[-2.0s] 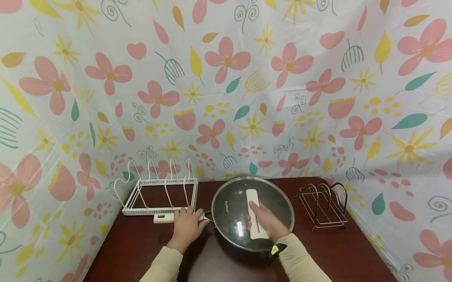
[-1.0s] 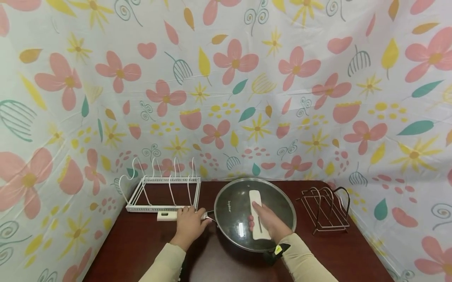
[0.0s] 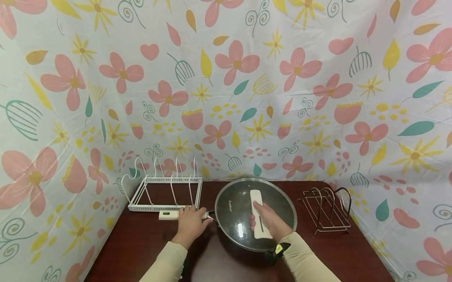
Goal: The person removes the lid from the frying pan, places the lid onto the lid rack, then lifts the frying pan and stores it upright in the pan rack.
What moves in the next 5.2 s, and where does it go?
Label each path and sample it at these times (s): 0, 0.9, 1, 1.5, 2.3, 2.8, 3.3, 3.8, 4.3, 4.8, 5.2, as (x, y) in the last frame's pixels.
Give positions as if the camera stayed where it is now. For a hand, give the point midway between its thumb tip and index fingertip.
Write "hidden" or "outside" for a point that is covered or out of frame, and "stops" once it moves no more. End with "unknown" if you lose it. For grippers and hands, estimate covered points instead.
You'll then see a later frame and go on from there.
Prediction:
glass lid with white handle: (256, 214) (257, 213) (257, 212) (258, 212) (264, 211) (265, 211) (266, 210) (268, 210) (270, 210) (273, 210) (274, 210)
right hand: (260, 204) (261, 202) (261, 202) (263, 202) (266, 202) (267, 202) (267, 202) (268, 202) (269, 203) stops

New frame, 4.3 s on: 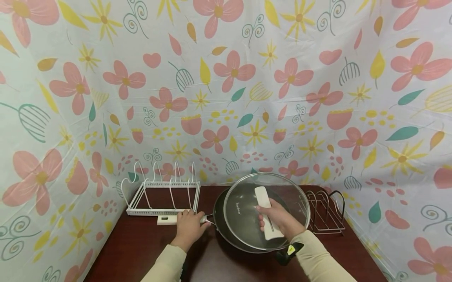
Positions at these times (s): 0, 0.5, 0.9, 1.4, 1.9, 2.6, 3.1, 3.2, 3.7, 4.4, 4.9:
glass lid with white handle: (266, 211) (269, 211) (270, 211) (272, 210) (273, 209) (275, 208) (276, 208) (277, 207) (278, 206) (282, 203) (285, 201)
right hand: (265, 204) (268, 204) (268, 204) (269, 205) (270, 204) (272, 204) (273, 202) (273, 201) (275, 200) (278, 197) (281, 195)

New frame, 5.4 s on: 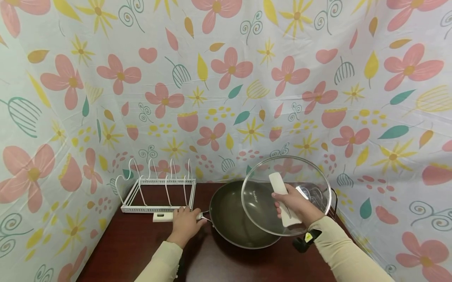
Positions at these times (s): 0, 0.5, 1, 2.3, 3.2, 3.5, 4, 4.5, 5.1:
glass lid with white handle: (286, 196) (289, 196) (290, 195) (296, 194) (301, 194) (302, 193) (304, 192) stops
right hand: (281, 191) (283, 191) (285, 191) (289, 191) (293, 190) stops

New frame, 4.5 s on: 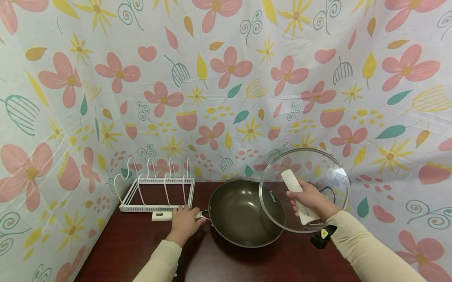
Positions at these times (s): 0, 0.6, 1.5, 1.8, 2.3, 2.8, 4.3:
glass lid with white handle: (304, 190) (305, 190) (306, 189) (307, 189) (308, 189) (310, 188) (315, 183)
right hand: (295, 188) (296, 189) (297, 189) (297, 188) (298, 187) (299, 186) (304, 183)

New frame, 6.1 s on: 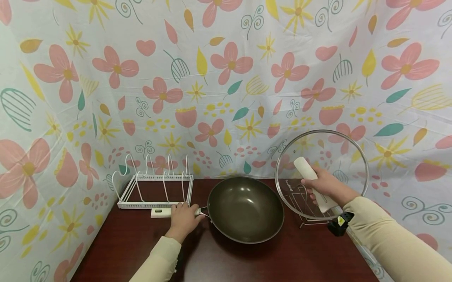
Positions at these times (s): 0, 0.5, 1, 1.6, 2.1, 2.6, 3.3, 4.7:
glass lid with white handle: (322, 175) (325, 174) (328, 172) (332, 172) (336, 170) (338, 170) (343, 169) (349, 169)
right hand: (309, 175) (311, 172) (314, 170) (317, 171) (320, 171) (324, 169) (327, 169) (333, 169)

